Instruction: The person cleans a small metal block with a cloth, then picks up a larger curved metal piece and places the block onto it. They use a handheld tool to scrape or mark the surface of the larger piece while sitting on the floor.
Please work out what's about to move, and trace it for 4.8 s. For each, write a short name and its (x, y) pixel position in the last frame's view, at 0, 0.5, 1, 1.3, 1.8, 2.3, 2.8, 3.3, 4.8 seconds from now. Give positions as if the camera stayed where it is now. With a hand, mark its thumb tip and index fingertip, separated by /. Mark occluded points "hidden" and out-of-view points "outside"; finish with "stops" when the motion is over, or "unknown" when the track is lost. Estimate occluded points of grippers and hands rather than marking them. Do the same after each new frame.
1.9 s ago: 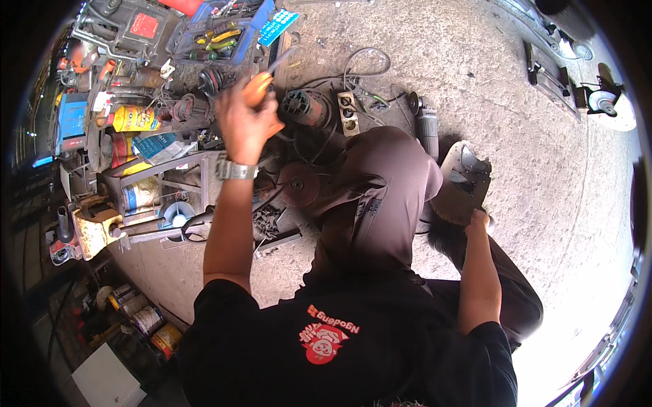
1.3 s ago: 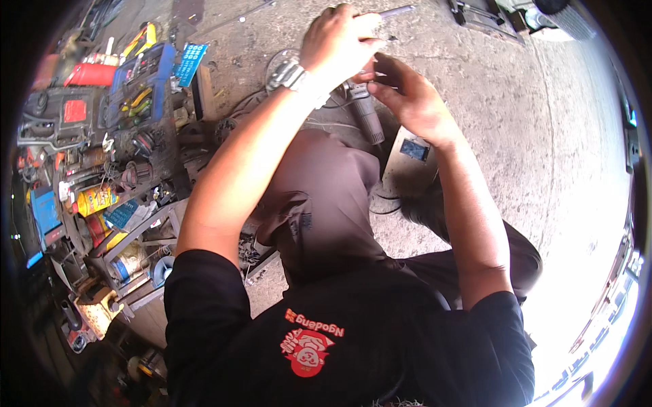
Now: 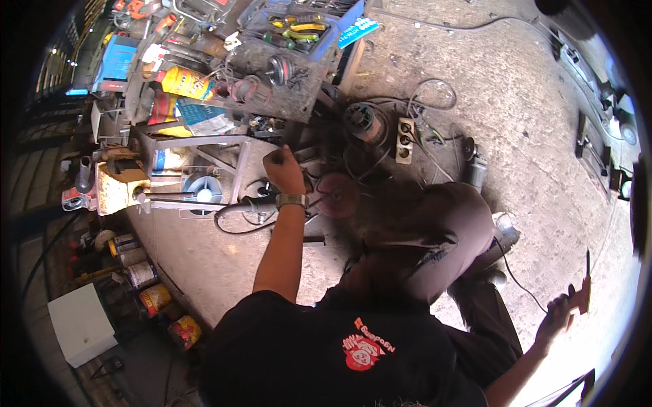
orange pistol-grip soldering iron: (584, 295) (579, 318) (563, 304) (557, 311) (551, 308) (538, 297) (572, 298) (561, 309) (595, 322)
worn curved welding face shield: (502, 234) (502, 234) (502, 234) (502, 234) (502, 234) (502, 234) (502, 234) (481, 239) (604, 296)
black power plug with cord: hidden (347, 154) (353, 149) (397, 153) (402, 153) (393, 152) (416, 157) (416, 157) hidden
left hand: (286, 147)/(282, 150) (344, 169)/(344, 166) (353, 155)/(352, 149) (397, 157)/(393, 150) (399, 156)/(400, 150) (391, 154)/(392, 145) (510, 152)/(513, 141) (477, 210)/(468, 200) (587, 250)/(586, 234)
right hand: (563, 301)/(568, 289) (558, 322)/(568, 309) (545, 311)/(557, 295) (535, 320)/(549, 305) (532, 315)/(544, 301) (526, 294)/(523, 297) (558, 304)/(555, 306) (547, 317)/(549, 317) (584, 320)/(590, 307)

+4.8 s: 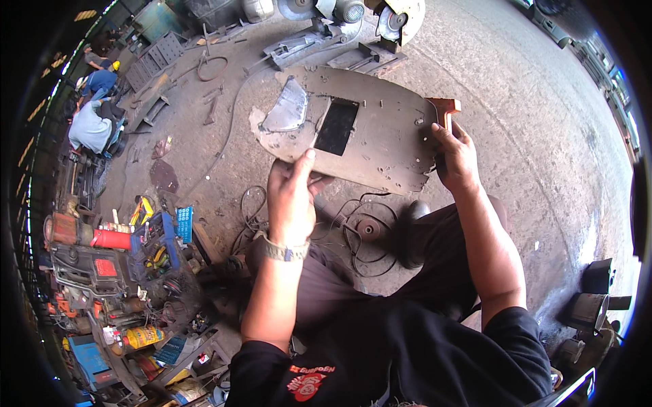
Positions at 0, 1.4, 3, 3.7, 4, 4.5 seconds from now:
orange pistol-grip soldering iron: (445, 108) (436, 114) (438, 118) (413, 161) (415, 151) (420, 144)
worn curved welding face shield: (348, 129) (345, 159) (344, 166) (304, 172) (311, 183) (331, 197)
left hand: (309, 154)/(308, 148) (327, 223)/(297, 190) (333, 224)/(312, 193) (240, 212)/(256, 184) (239, 196)/(249, 179) (251, 192)/(265, 178)
right hand: (434, 127)/(431, 115) (427, 133)/(426, 122) (429, 137)/(430, 122) (409, 193)/(406, 160) (416, 175)/(408, 164) (415, 168)/(409, 158)

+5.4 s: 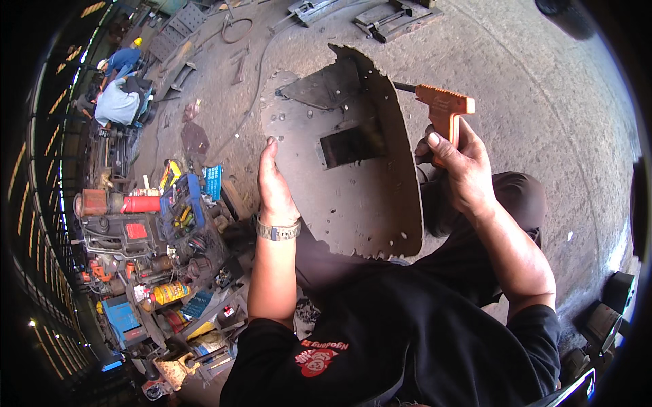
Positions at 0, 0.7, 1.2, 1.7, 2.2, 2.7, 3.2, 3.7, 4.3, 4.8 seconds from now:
orange pistol-grip soldering iron: (444, 103) (438, 105) (436, 104) (436, 104) (432, 105) (432, 106) (432, 106) (429, 106) (448, 104) (439, 100)
worn curved welding face shield: (348, 160) (324, 166) (322, 162) (338, 163) (339, 165) (343, 162) (339, 159) (346, 159) (362, 142) (366, 124)
left hand: (270, 140)/(289, 128) (257, 135)/(286, 120) (267, 133)/(298, 117) (274, 127)/(303, 115) (273, 129)/(303, 118) (273, 134)/(292, 122) (268, 138)/(292, 122) (274, 134)/(292, 123) (270, 140)/(301, 127) (410, 174)/(400, 132)
right hand: (432, 136)/(428, 117) (427, 135)/(422, 120) (423, 137)/(421, 122) (424, 137)/(420, 120) (423, 138)/(419, 123) (423, 141)/(418, 120) (425, 138)/(419, 122) (422, 139)/(417, 115) (429, 136)/(428, 114) (417, 129)/(432, 105)

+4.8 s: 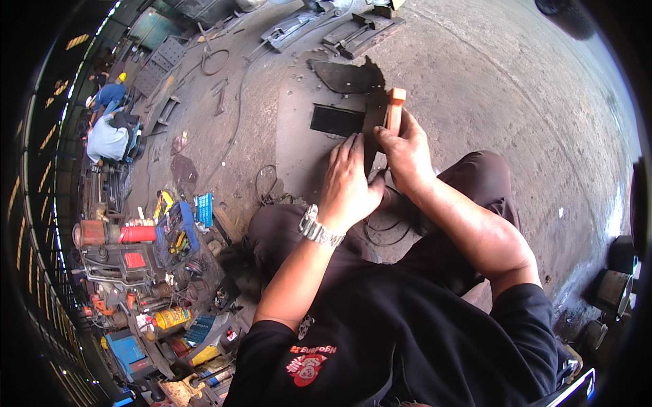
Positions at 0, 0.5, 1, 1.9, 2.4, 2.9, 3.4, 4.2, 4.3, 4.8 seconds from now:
orange pistol-grip soldering iron: (395, 101) (387, 94) (381, 104) (397, 121) (392, 124) (386, 133) (382, 135) (388, 140) stops
worn curved welding face shield: (330, 132) (320, 115) (326, 103) (280, 117) (269, 114) (259, 114) (258, 113) (259, 117) stops
left hand: (376, 172)/(360, 135) (342, 156)/(328, 137) (339, 147)/(338, 133) (276, 173)/(297, 142) (269, 176)/(293, 145) (264, 176)/(284, 141) (268, 176)/(285, 141) (265, 180)/(285, 146) stops
right hand: (377, 130)/(391, 107) (372, 125)/(387, 102) (365, 122)/(369, 109) (382, 154)/(376, 125) (378, 160)/(371, 131) (376, 164)/(373, 146) (374, 168)/(367, 143) (377, 169)/(371, 151) stops

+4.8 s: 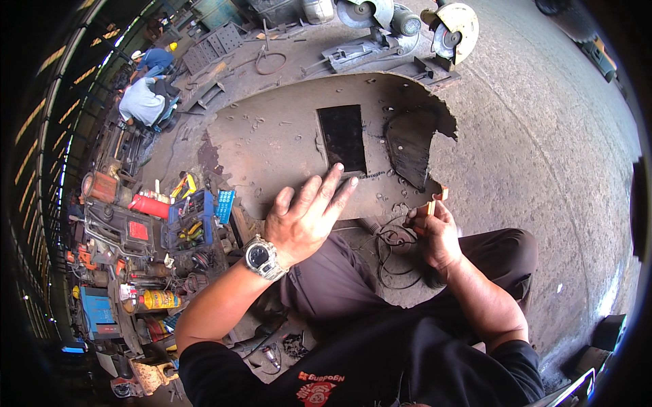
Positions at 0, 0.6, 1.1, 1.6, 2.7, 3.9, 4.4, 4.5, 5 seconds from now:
orange pistol-grip soldering iron: (438, 195) (425, 189) (407, 210) (403, 210) (401, 213) (399, 214) (397, 213) (400, 210) (414, 199)
worn curved welding face shield: (332, 144) (307, 119) (327, 129) (334, 137) (333, 138) (333, 139) (336, 141) (338, 140) (361, 149)
left hand: (321, 206)/(351, 179) (295, 173)/(308, 148) (309, 179)/(309, 169) (321, 184)/(319, 167) (323, 185)/(319, 173) (320, 186)/(313, 169) (329, 186)/(325, 169) (333, 184)/(331, 169) (362, 186)/(365, 173)
right hand: (422, 223)/(419, 203) (416, 209)/(416, 202) (402, 226)/(405, 202) (400, 226)/(405, 199) (400, 227)/(403, 205) (399, 230)/(401, 203) (402, 230)/(401, 201) (405, 228)/(404, 199) (424, 218)/(420, 190)

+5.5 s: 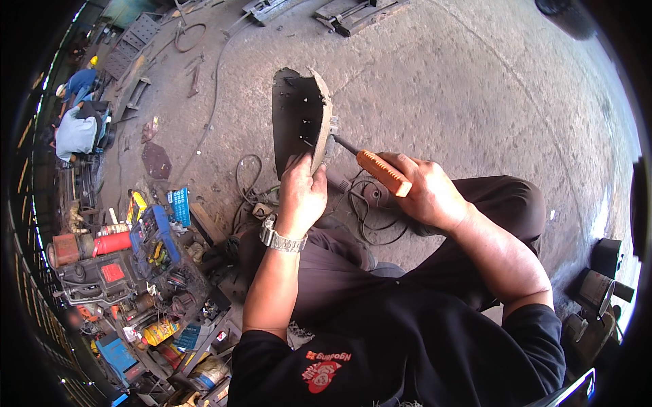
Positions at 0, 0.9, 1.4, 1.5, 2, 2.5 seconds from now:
orange pistol-grip soldering iron: (382, 172) (384, 168) (504, 315) (506, 314) (482, 259) (405, 145)
worn curved welding face shield: (302, 124) (303, 123) (303, 135) (302, 136) (305, 138) (314, 141)
left hand: (321, 170)/(319, 160) (320, 167)/(318, 155) (310, 155)/(312, 146) (310, 155)/(312, 147) (314, 158)/(315, 143) (318, 159)/(318, 140)
right hand: (387, 188)/(385, 157) (396, 186)/(386, 155) (478, 301)/(470, 278) (479, 300)/(468, 279) (452, 238)/(443, 216) (405, 163)/(407, 143)

